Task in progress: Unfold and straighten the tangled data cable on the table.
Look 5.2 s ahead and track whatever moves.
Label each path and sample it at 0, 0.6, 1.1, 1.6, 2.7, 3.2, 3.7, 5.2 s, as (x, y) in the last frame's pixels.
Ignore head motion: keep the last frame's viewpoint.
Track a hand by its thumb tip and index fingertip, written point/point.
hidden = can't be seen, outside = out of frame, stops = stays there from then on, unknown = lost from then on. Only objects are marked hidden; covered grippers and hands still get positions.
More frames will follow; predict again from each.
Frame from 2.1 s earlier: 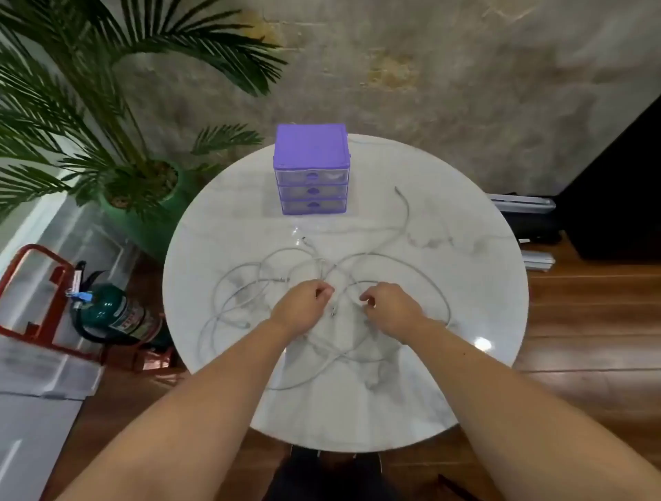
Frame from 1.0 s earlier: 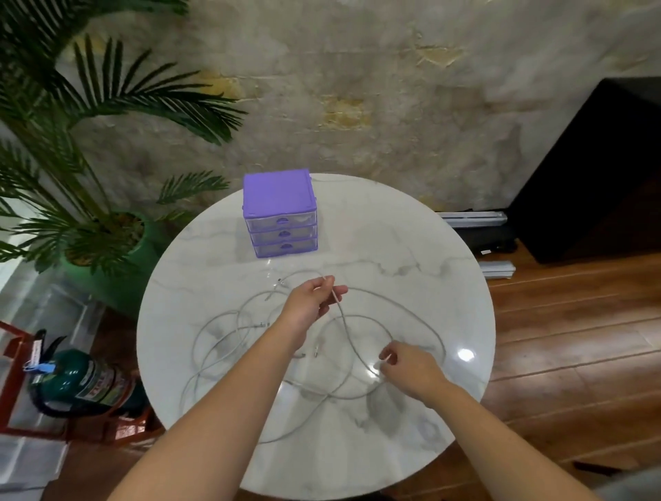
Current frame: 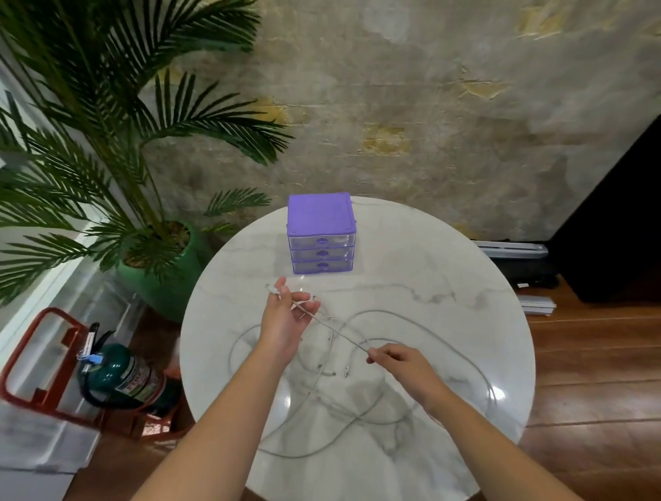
white data cable: (356, 344) (345, 350) (385, 320) (399, 307) (438, 286) (441, 296) (444, 296) (369, 333)
left hand: (285, 286)/(289, 277) (220, 276)/(233, 271) (375, 308)/(381, 318) (359, 293)/(365, 306) (350, 277)/(355, 288) (391, 287)/(395, 299) (409, 289)/(411, 300) (297, 293)/(310, 289)
right hand: (370, 349)/(369, 366) (409, 359)/(426, 385) (395, 321)/(389, 330) (443, 339)/(432, 333) (529, 295)/(521, 303) (526, 311)/(514, 310) (460, 305)/(453, 285) (377, 327)/(377, 341)

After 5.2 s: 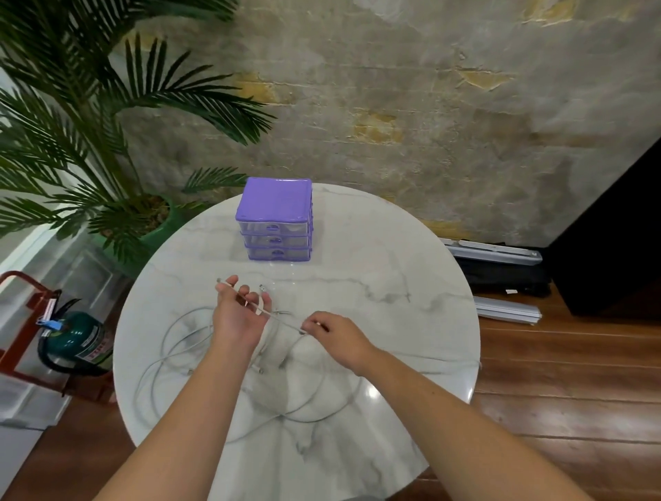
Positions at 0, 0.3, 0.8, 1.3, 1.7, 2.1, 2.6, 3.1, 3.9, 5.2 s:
white data cable: (294, 329) (335, 334) (335, 353) (319, 366) (307, 368) (323, 367) (341, 366) (300, 334) (315, 319) (338, 293)
white data cable: (274, 418) (274, 418) (274, 418) (274, 418) (263, 428) (268, 409) (298, 400) (304, 400) (320, 321) (361, 374)
left hand: (224, 280)/(238, 277) (203, 301)/(213, 297) (192, 322)/(213, 320) (201, 336)/(211, 331) (203, 333)/(219, 328) (221, 315)/(244, 312) (231, 298)/(250, 290) (225, 286)/(242, 277) (210, 286)/(224, 290) (340, 290)/(341, 306)
right hand: (302, 323)/(303, 338) (401, 320)/(409, 356) (399, 338)/(411, 363) (293, 313)/(289, 309) (291, 319)/(284, 320) (275, 288)/(270, 295) (307, 308)/(303, 314) (307, 330)/(308, 340) (344, 297)/(371, 327) (344, 274)/(349, 301)

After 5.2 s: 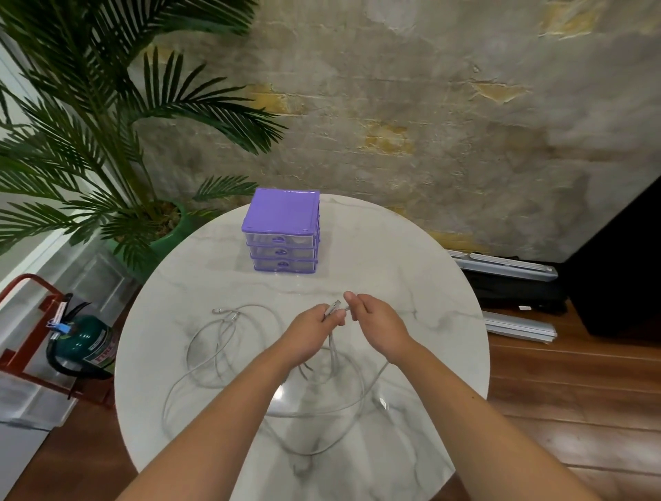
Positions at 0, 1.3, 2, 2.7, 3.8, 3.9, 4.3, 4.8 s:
white data cable: (341, 310) (324, 293) (339, 297) (361, 302) (342, 303) (360, 314) (362, 326) (323, 332)
white data cable: (362, 398) (339, 301) (351, 301) (373, 305) (344, 306) (362, 316) (365, 329) (326, 334)
left hand: (343, 307)/(344, 323) (251, 285)/(256, 294) (237, 287)/(243, 293) (267, 287)/(273, 295) (328, 298)/(329, 305) (301, 282)/(312, 293) (245, 286)/(256, 298) (226, 295)/(253, 301)
right hand: (348, 291)/(352, 319) (388, 324)/(390, 338) (404, 330)/(411, 357) (463, 336)/(457, 333) (353, 281)/(363, 308) (376, 283)/(386, 313) (439, 318)/(444, 349) (331, 334)/(330, 343)

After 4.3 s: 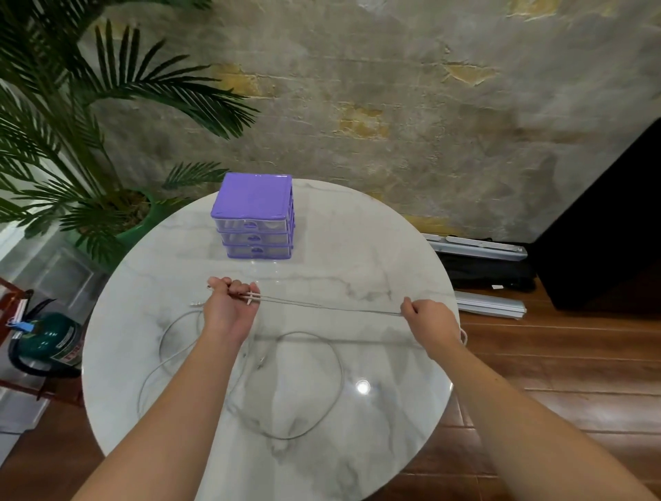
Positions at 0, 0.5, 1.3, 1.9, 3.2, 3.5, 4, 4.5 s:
white data cable: (336, 308) (297, 316) (340, 338) (313, 357) (313, 363) (283, 345) (263, 331) (305, 316)
white data cable: (336, 309) (297, 316) (340, 339) (313, 357) (313, 364) (283, 346) (263, 331) (306, 318)
white data cable: (279, 438) (279, 438) (279, 438) (287, 438) (267, 432) (269, 433) (272, 435) (330, 360)
left hand: (215, 273)/(227, 284) (196, 282)/(223, 287) (204, 309)/(220, 321) (204, 308)/(213, 312) (216, 304)/(233, 299) (212, 300)/(229, 289) (202, 296)/(221, 296) (200, 285)/(215, 288)
right hand: (411, 297)/(417, 327) (305, 317)/(305, 326) (425, 322)/(430, 352) (323, 339)/(330, 340) (266, 293)/(256, 303) (255, 316)/(250, 329) (254, 322)/(290, 338) (332, 295)/(357, 327)

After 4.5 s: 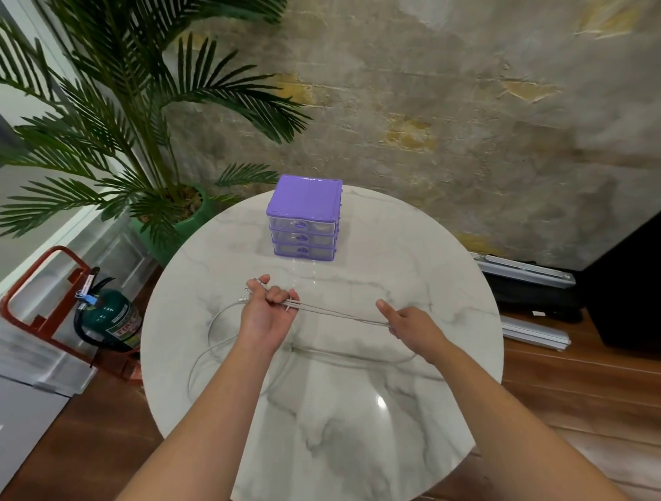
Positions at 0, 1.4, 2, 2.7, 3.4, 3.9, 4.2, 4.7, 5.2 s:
white data cable: (351, 317) (391, 307) (371, 285) (360, 287) (358, 279) (359, 286) (371, 264) (376, 290) (379, 285)
white data cable: (351, 318) (391, 307) (371, 287) (360, 289) (358, 280) (359, 286) (371, 264) (376, 290) (378, 286)
white data cable: (377, 362) (413, 373) (411, 301) (384, 292) (371, 280) (368, 287) (381, 263) (387, 291) (389, 286)
left hand: (256, 276)/(269, 280) (384, 304)/(386, 315) (327, 278)/(334, 287) (291, 283)/(298, 292) (280, 282)/(286, 289) (263, 271)/(270, 277) (270, 272)/(280, 278) (295, 276)/(303, 284) (302, 278)/(308, 286)
right hand: (378, 299)/(400, 333) (398, 283)/(409, 320) (408, 313)/(433, 331) (424, 309)/(433, 332) (432, 310)/(443, 342) (448, 335)/(447, 345) (472, 309)/(457, 312) (491, 331)/(489, 339) (481, 328)/(482, 339)

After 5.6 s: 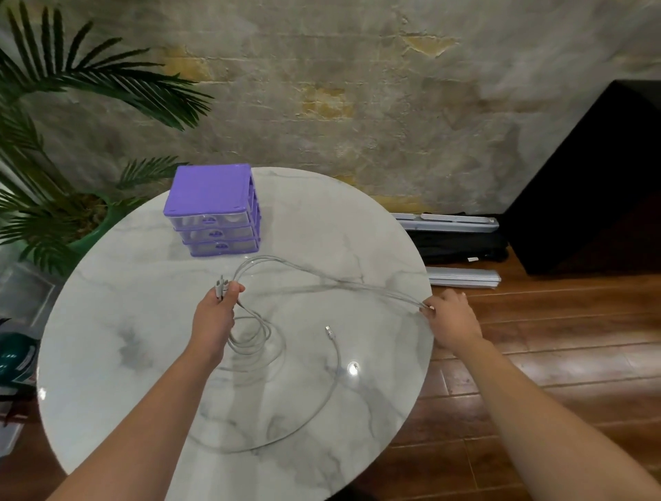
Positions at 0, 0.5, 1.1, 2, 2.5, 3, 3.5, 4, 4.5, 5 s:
white data cable: (320, 275) (306, 265) (302, 283) (244, 276) (295, 298) (306, 317) (296, 345) (291, 330) (275, 337) (252, 315)
white data cable: (320, 275) (306, 266) (302, 286) (244, 276) (295, 300) (306, 318) (296, 346) (292, 344) (272, 343) (252, 317)
white data cable: (325, 276) (306, 262) (299, 285) (244, 276) (295, 298) (306, 317) (296, 344) (291, 330) (275, 337) (252, 315)
white data cable: (222, 370) (222, 370) (222, 370) (222, 370) (222, 370) (222, 370) (206, 448) (195, 429) (192, 427) (193, 418)
left hand: (234, 283)/(243, 289) (249, 283)/(255, 293) (186, 266)/(204, 269) (172, 247)/(183, 251) (160, 264)/(166, 263) (151, 291)/(169, 299) (142, 289)/(165, 303) (170, 274)/(191, 271) (184, 264)/(216, 260) (171, 263)/(190, 265)
right hand: (427, 306)/(426, 302) (328, 276)/(331, 249) (332, 273)/(337, 270) (236, 288)/(233, 275) (352, 282)/(359, 317) (402, 295)/(409, 324) (325, 339)/(352, 339) (304, 271)/(303, 278) (205, 278)/(208, 275) (236, 291)/(254, 306)

